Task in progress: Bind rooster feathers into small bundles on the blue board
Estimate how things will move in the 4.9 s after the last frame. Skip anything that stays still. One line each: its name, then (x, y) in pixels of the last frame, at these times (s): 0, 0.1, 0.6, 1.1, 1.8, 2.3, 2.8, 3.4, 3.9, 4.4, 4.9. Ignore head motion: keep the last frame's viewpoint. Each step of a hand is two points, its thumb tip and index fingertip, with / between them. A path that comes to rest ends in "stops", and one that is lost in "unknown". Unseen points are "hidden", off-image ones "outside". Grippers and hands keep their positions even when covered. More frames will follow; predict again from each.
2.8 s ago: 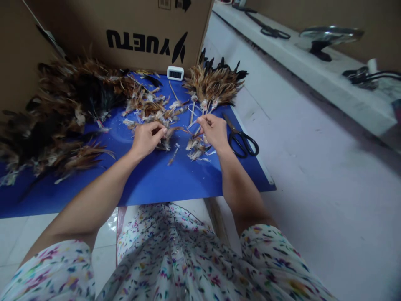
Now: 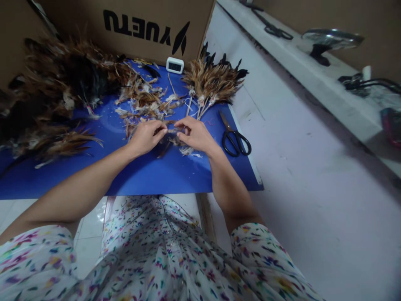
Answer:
small bunch of brown rooster feathers: hidden hidden (172, 133) (171, 132) (170, 135) (165, 122) (164, 120) (161, 120) (164, 122) (168, 128) (170, 129)
slender brown feather: (164, 150) (164, 150) (164, 150) (164, 150) (164, 150) (164, 150) (164, 150) (164, 141) (168, 138) (169, 136) hidden
left hand: (165, 131)/(165, 134) (165, 130)/(165, 133) (170, 135)/(167, 137) (173, 136)/(169, 139) (172, 142)/(167, 147) (163, 133)/(159, 135) (163, 132)/(158, 135) (161, 129)/(156, 132) (166, 133)/(161, 137) (167, 136)/(163, 141) (170, 138)/(165, 143)
right hand: (179, 134)/(173, 129) (178, 133)/(172, 127) (172, 131)/(172, 133) (168, 130)/(174, 131) (169, 133)/(173, 138) (175, 142)/(174, 141) (170, 144)/(168, 144) (171, 139)/(171, 143) (170, 134)/(171, 133) (171, 130)/(173, 131) (168, 135)/(172, 134)

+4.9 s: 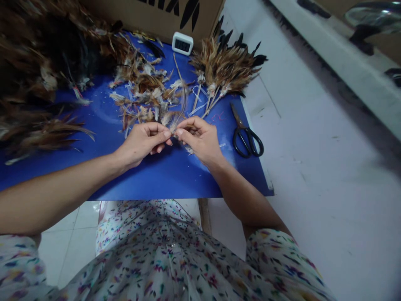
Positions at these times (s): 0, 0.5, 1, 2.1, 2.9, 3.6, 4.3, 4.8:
small bunch of brown rooster feathers: (176, 123) (177, 124) (169, 114) (170, 118) (175, 122) (173, 120) (174, 123) (177, 128)
left hand: (176, 134)/(169, 139) (177, 136)/(170, 143) (173, 126)/(165, 132) (173, 130)/(167, 134) (175, 135)/(170, 137) (173, 133)/(168, 136) (176, 134)/(170, 139) (177, 139)/(169, 143)
right hand: (174, 131)/(178, 129) (174, 131)/(176, 130) (192, 136)/(186, 137) (189, 130)/(185, 132) (180, 136)/(180, 135) (177, 133)/(181, 132) (179, 132)/(179, 134) (180, 136)/(180, 138)

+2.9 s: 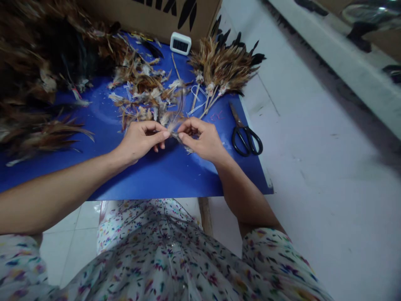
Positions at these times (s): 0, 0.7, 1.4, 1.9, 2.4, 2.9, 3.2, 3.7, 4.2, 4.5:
small bunch of brown rooster feathers: (173, 122) (172, 120) (173, 123) (176, 127) (177, 129) (177, 130) (177, 130) (176, 129) (177, 126) (169, 115)
left hand: (174, 134)/(168, 137) (172, 132)/(166, 136) (175, 134)/(169, 139) (176, 138)/(168, 143) (176, 140)/(168, 144) (173, 141)/(168, 145) (174, 142)/(169, 145) (176, 143)/(170, 146) (172, 140)/(169, 143) (169, 131)/(165, 134)
right hand: (179, 136)/(179, 134) (176, 132)/(180, 132) (178, 131)/(178, 133) (178, 136)/(178, 138) (178, 137)/(179, 140) (176, 138)/(177, 141) (176, 138)/(177, 141) (175, 138)/(175, 141) (186, 123)/(187, 126) (190, 135)/(191, 136)

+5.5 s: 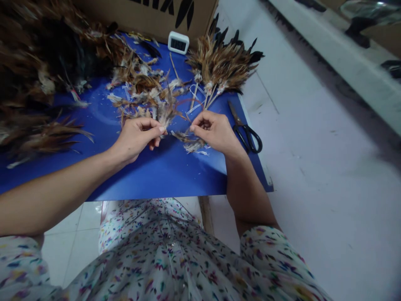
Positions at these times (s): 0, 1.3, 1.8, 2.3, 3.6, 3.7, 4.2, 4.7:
small bunch of brown rooster feathers: (167, 115) (170, 118) (172, 123) (171, 120) (175, 126) stops
left hand: (167, 130)/(164, 134) (170, 133)/(165, 135) (169, 136)/(166, 139) (171, 134)/(166, 136) (173, 138)/(168, 142) stops
right hand: (193, 129)/(194, 129) (185, 135)/(185, 135) (185, 136)/(184, 136) (184, 137)/(182, 136) (181, 133)/(178, 138) (181, 134)/(178, 138) (179, 135)/(176, 138) (177, 136)/(173, 138)

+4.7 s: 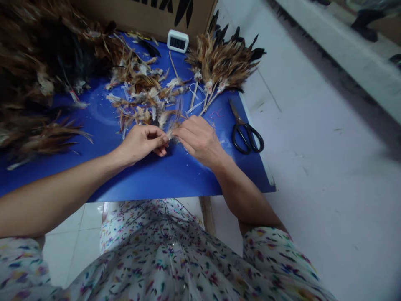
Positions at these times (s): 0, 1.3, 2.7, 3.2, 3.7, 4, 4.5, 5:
small bunch of brown rooster feathers: (174, 129) (180, 128) (180, 124) (173, 116) (171, 116) (171, 115) (174, 117) (180, 126)
downy gray-brown feather: hidden hidden hidden (194, 145) (190, 146) (186, 130) (179, 132) hidden
left hand: (174, 139)/(167, 143) (177, 148)/(170, 152) (172, 139)/(170, 139) (170, 132)/(165, 134) (167, 132)/(163, 133) (168, 131)/(163, 133) (171, 134)/(167, 135) (171, 139)/(169, 139)
right hand: (176, 136)/(173, 138) (172, 146)/(176, 142) (171, 133)/(176, 134) (205, 131)/(201, 134) (199, 144)/(195, 146) (191, 133)/(192, 132) (184, 132)/(183, 133) (177, 136)/(178, 137)

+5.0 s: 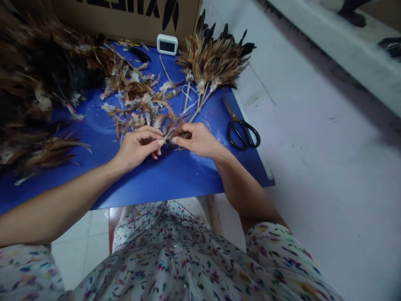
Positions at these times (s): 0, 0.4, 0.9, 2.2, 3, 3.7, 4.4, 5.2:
small bunch of brown rooster feathers: (174, 130) (175, 132) (170, 129) (164, 124) (165, 124) (167, 127) (166, 128) (143, 100)
left hand: (166, 143)/(164, 144) (168, 146)/(165, 148) (166, 143)/(163, 144) (163, 137)/(160, 137) (162, 136)/(159, 136) (169, 142)/(164, 144) (171, 143)/(165, 149) (151, 119)/(146, 125)
right hand: (172, 140)/(174, 140) (171, 142)/(171, 142) (172, 139)/(174, 140) (163, 135)/(176, 138) (165, 142)/(171, 138) (167, 133)/(171, 134) (166, 135)/(170, 136) (173, 132)/(176, 134)

